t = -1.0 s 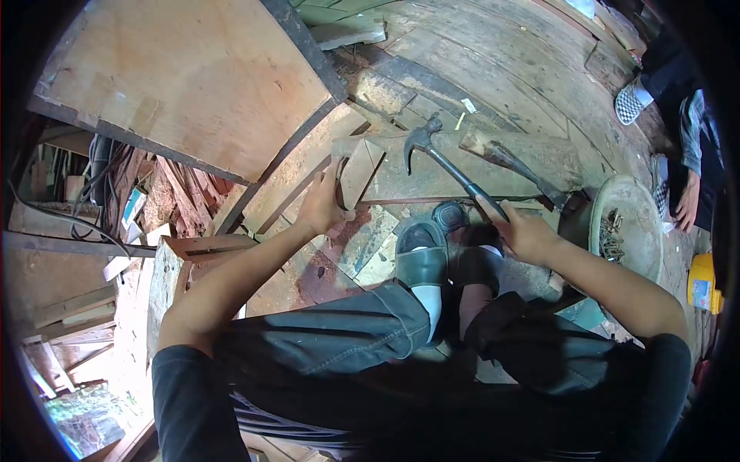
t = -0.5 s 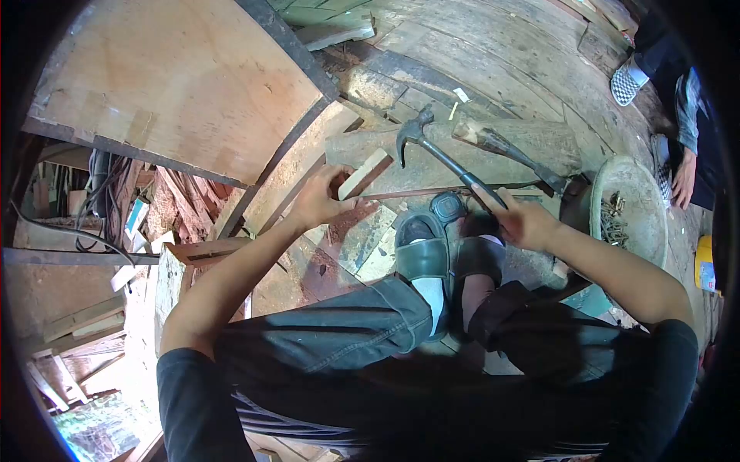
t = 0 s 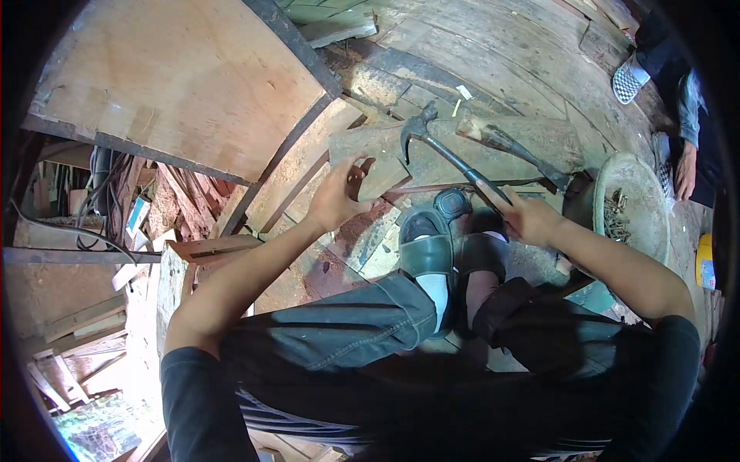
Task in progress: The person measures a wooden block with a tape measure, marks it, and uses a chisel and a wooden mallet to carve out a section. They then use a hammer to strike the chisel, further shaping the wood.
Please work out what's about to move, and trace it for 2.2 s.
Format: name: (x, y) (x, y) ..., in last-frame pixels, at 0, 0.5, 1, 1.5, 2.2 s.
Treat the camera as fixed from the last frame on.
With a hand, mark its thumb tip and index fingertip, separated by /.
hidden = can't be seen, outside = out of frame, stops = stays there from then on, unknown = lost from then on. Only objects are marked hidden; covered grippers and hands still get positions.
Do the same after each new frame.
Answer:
small wooden block: (382, 178) (367, 164) (357, 159) (358, 170) (370, 165)
left hand: (372, 204)/(366, 155) (342, 190)/(342, 141) (334, 197)/(335, 140) (333, 202)/(338, 146) (355, 202)/(354, 143)
right hand: (510, 228)/(485, 183) (511, 227)/(483, 181) (512, 230)/(482, 181) (512, 230)/(482, 181) (501, 197)/(481, 158)

